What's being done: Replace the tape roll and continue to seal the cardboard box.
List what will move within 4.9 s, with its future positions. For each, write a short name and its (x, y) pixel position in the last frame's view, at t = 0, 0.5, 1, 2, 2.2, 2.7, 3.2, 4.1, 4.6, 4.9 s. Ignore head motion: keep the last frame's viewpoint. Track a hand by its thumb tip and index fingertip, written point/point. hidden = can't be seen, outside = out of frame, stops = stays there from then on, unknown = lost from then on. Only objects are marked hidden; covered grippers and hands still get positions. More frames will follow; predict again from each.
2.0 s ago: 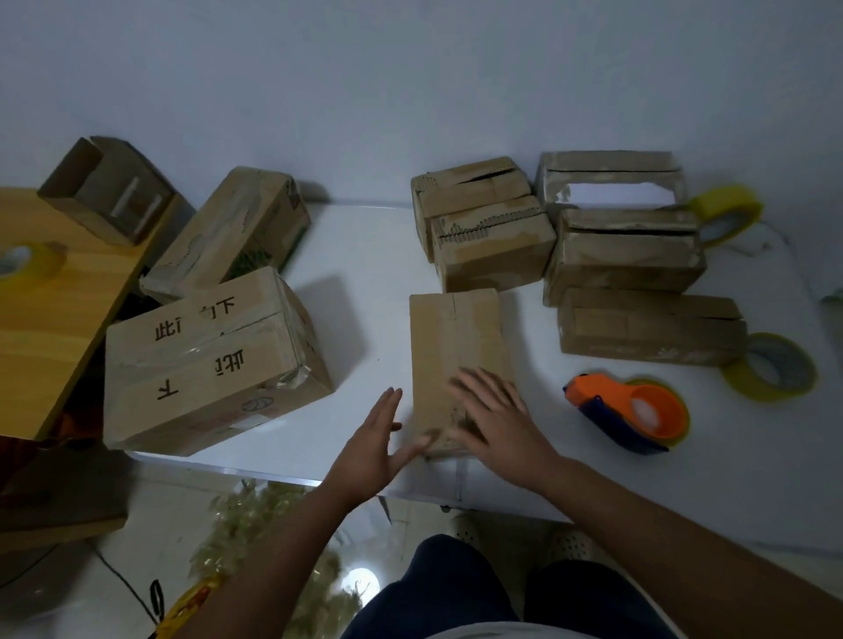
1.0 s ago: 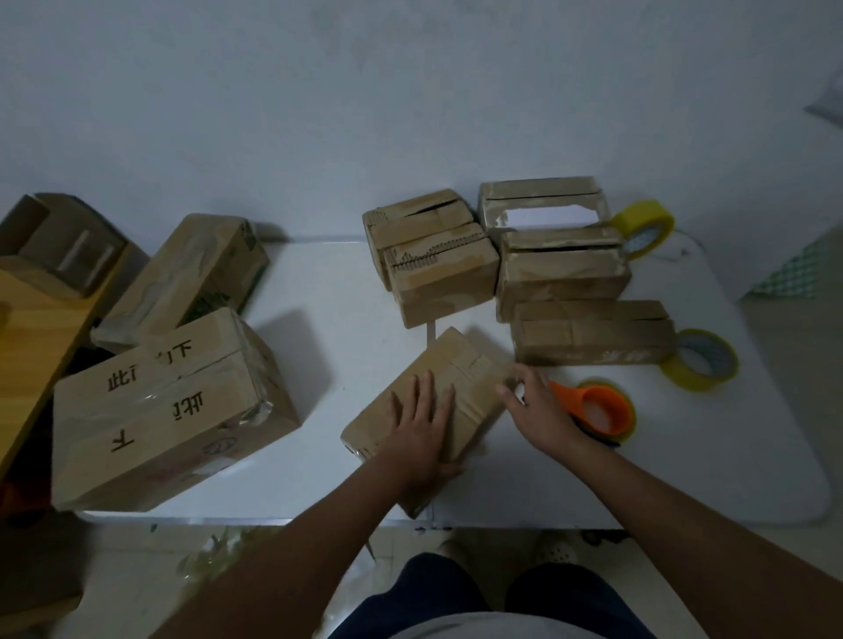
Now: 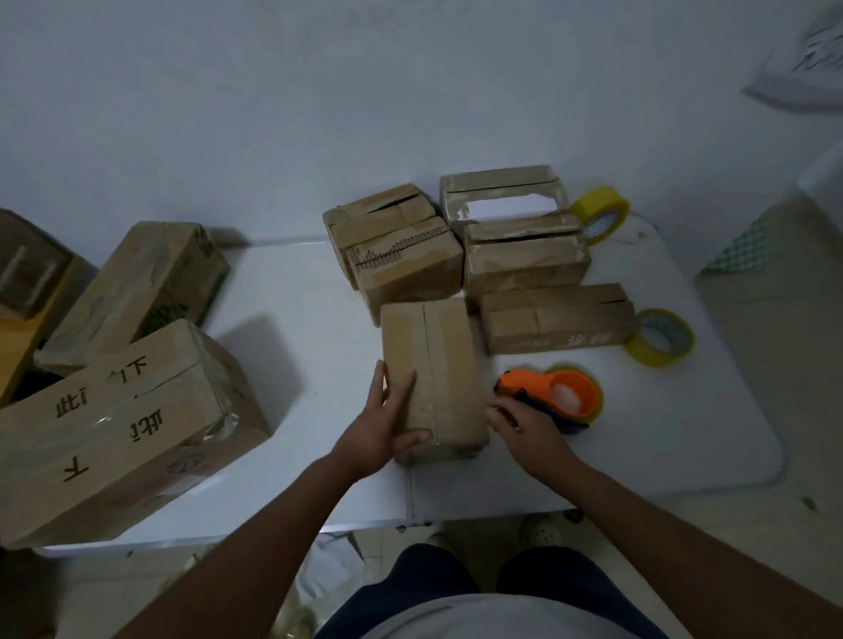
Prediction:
plain brown cardboard box: (432, 377) (439, 363) (443, 352) (443, 352) (443, 352) (443, 352) (443, 352) (443, 352) (432, 352) (438, 348)
orange and blue tape dispenser: (551, 397) (548, 392) (555, 398) (527, 405) (555, 412) (564, 403) (549, 408) (531, 421) (538, 421) (550, 427)
left hand: (429, 434)/(412, 369) (420, 427)/(433, 381) (464, 389)/(462, 365) (454, 392)/(466, 392) (379, 401)/(386, 402) (384, 409)/(382, 419) (402, 415)/(376, 422) (355, 416)/(367, 425) (469, 416)/(480, 382) (472, 413)/(480, 383)
right hand: (490, 411)/(485, 403) (541, 410)/(554, 403) (577, 388)/(573, 402) (528, 379)/(542, 388) (549, 386)/(566, 397) (545, 380)/(576, 385) (529, 384)/(562, 388) (515, 399)/(549, 404) (525, 399)/(557, 404) (543, 404)/(575, 410)

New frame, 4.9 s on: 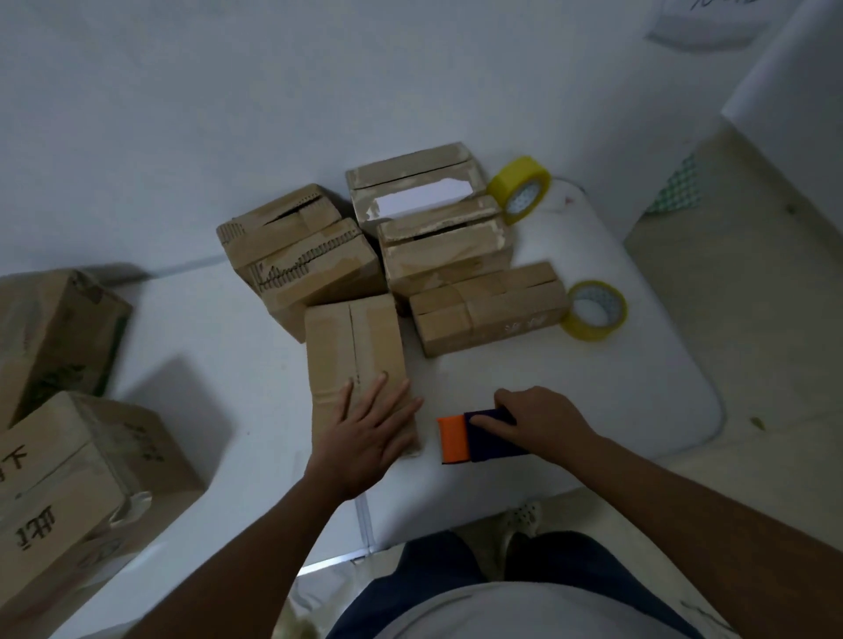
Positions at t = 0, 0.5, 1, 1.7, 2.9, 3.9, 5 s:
plain brown cardboard box: (360, 373) (347, 393) (347, 393) (348, 392) (348, 394) (345, 391) (353, 404)
orange and blue tape dispenser: (487, 436) (497, 423) (483, 426) (514, 380) stops
left hand: (406, 435)/(414, 399) (415, 440)/(415, 418) (416, 442)/(416, 428) (418, 439)/(417, 426) (410, 457)/(393, 411) (417, 454)/(399, 411) (408, 484)/(400, 429)
right hand: (477, 415)/(510, 413) (483, 402)/(505, 390) (466, 410)/(488, 394) (447, 419)/(436, 418) (440, 424)/(438, 438) (419, 422)/(425, 433) (406, 468)/(407, 442)

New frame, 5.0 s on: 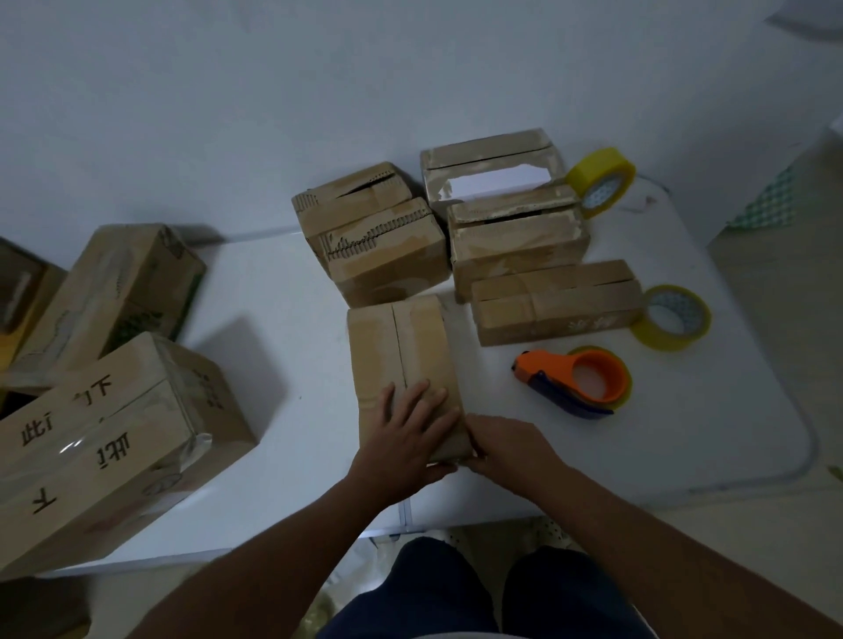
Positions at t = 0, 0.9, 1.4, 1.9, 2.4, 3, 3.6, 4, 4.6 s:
plain brown cardboard box: (408, 379) (414, 379) (420, 380) (422, 380) (423, 381) (422, 380) (417, 389) (392, 418) (323, 392)
left hand: (455, 468)/(451, 412) (343, 475)/(362, 476) (349, 466)/(357, 473) (368, 462)/(369, 460) (332, 457)/(348, 457) (372, 483)/(374, 429) (337, 460)/(344, 412) (379, 445)/(357, 390) (406, 437)/(367, 389)
right hand: (455, 450)/(458, 425) (382, 474)/(381, 415) (387, 476)/(383, 420) (387, 475)/(382, 419) (386, 475)/(384, 419) (382, 477)/(385, 419) (403, 420)/(409, 367) (436, 417)/(434, 415) (471, 397)/(466, 379)

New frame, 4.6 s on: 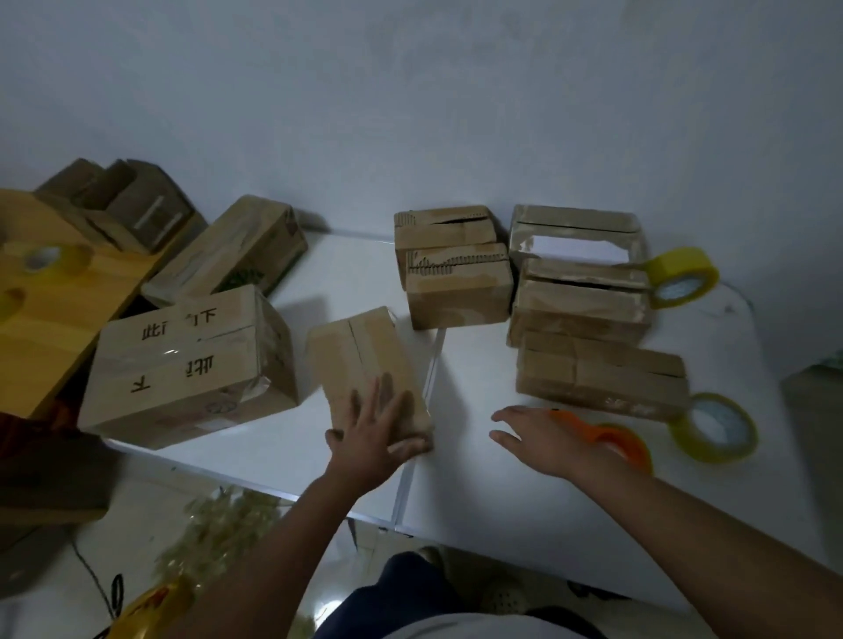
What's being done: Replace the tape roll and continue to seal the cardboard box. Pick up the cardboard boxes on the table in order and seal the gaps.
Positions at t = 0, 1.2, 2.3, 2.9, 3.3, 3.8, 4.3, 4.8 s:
plain brown cardboard box: (366, 379) (316, 273) stops
orange and blue tape dispenser: (609, 443) (609, 443) (589, 447) (549, 373) (475, 369) (474, 373) (469, 366) (468, 377)
small cardboard box with black hatched print: (458, 285) (446, 280) (451, 391) (453, 392) (450, 405) stops
left hand: (424, 440)/(404, 389) (413, 274)/(405, 249) (434, 383)/(446, 360) (430, 383)/(443, 364) (432, 388)/(444, 378) (421, 324)/(433, 350) (413, 331)/(427, 339) (368, 332)/(377, 333)
right hand: (491, 428)/(492, 412) (473, 282)/(493, 274) (575, 457)/(599, 453) (575, 360)/(574, 379) (483, 336)/(493, 360) (483, 339)/(491, 361) (477, 330)/(490, 348) (464, 340)/(487, 353)

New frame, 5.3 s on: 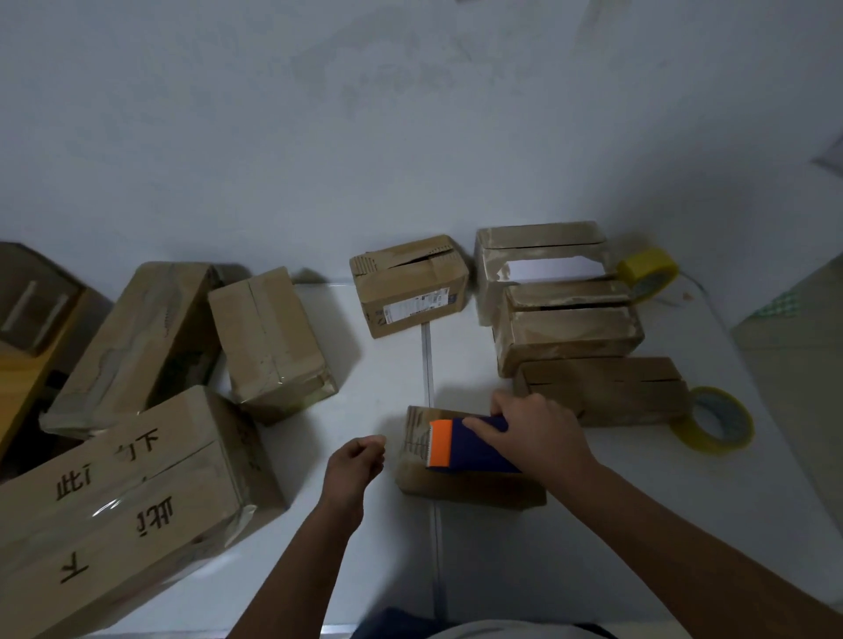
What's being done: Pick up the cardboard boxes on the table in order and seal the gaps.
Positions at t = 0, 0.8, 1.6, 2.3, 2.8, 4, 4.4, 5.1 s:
orange and blue tape dispenser: (478, 444) (477, 446) (492, 446) (540, 463) (527, 462) (593, 500) (576, 500) (590, 472)
small cardboard box with black hatched print: (468, 468) (468, 468) (474, 465) (442, 447) (441, 445) (446, 444) (447, 448) (449, 425)
left hand: (382, 443)/(387, 446) (385, 460)/(405, 439) (435, 488)/(444, 403) (398, 473)/(412, 389) (442, 420)/(424, 374) (501, 455)/(486, 404) (520, 456)/(491, 407) (489, 494)/(504, 439)
right hand: (465, 412)/(493, 411) (463, 412)/(492, 410) (474, 414)/(514, 424) (526, 434)/(567, 458) (520, 435)/(555, 460) (590, 473)/(617, 498) (568, 483)/(571, 469) (585, 478)/(592, 453)

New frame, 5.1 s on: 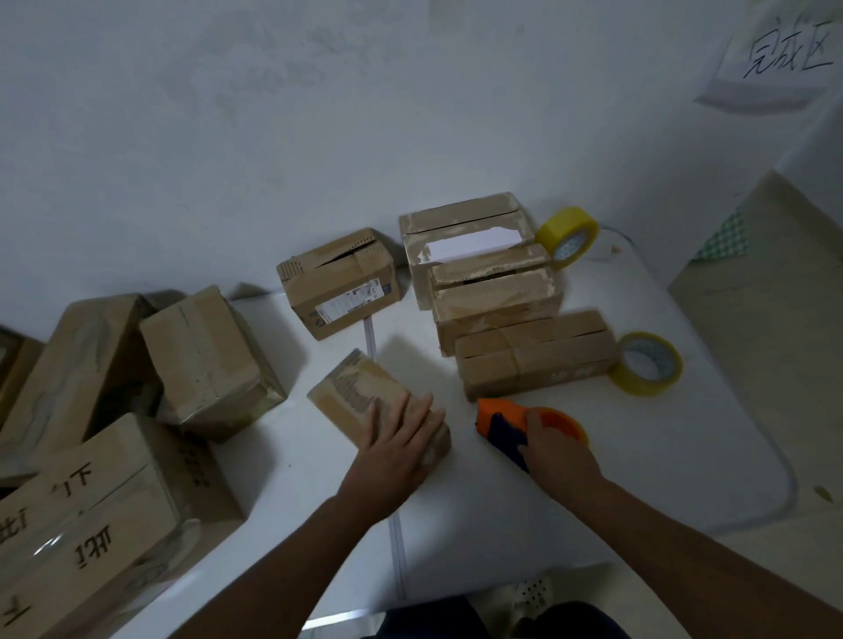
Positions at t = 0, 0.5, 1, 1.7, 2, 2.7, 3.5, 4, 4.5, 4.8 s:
orange and blue tape dispenser: (527, 432) (522, 443) (522, 443) (517, 437) (507, 431) (481, 436) (484, 450) (493, 453) (500, 450) (502, 446)
left hand: (429, 470)/(437, 415) (370, 491)/(391, 415) (378, 493)/(384, 421) (388, 470)/(402, 422) (399, 469)/(406, 418) (424, 415)/(428, 420) (330, 444)/(337, 443) (306, 455)/(315, 456) (348, 456)/(327, 462) (362, 454)/(332, 461)
right hand: (522, 439)/(528, 414) (449, 479)/(420, 477) (449, 468)/(431, 472) (505, 453)/(503, 442) (530, 423)/(530, 429) (496, 411)/(503, 426) (470, 427)/(505, 438) (477, 431)/(511, 440) (481, 422)/(519, 429) (480, 423)/(521, 431)

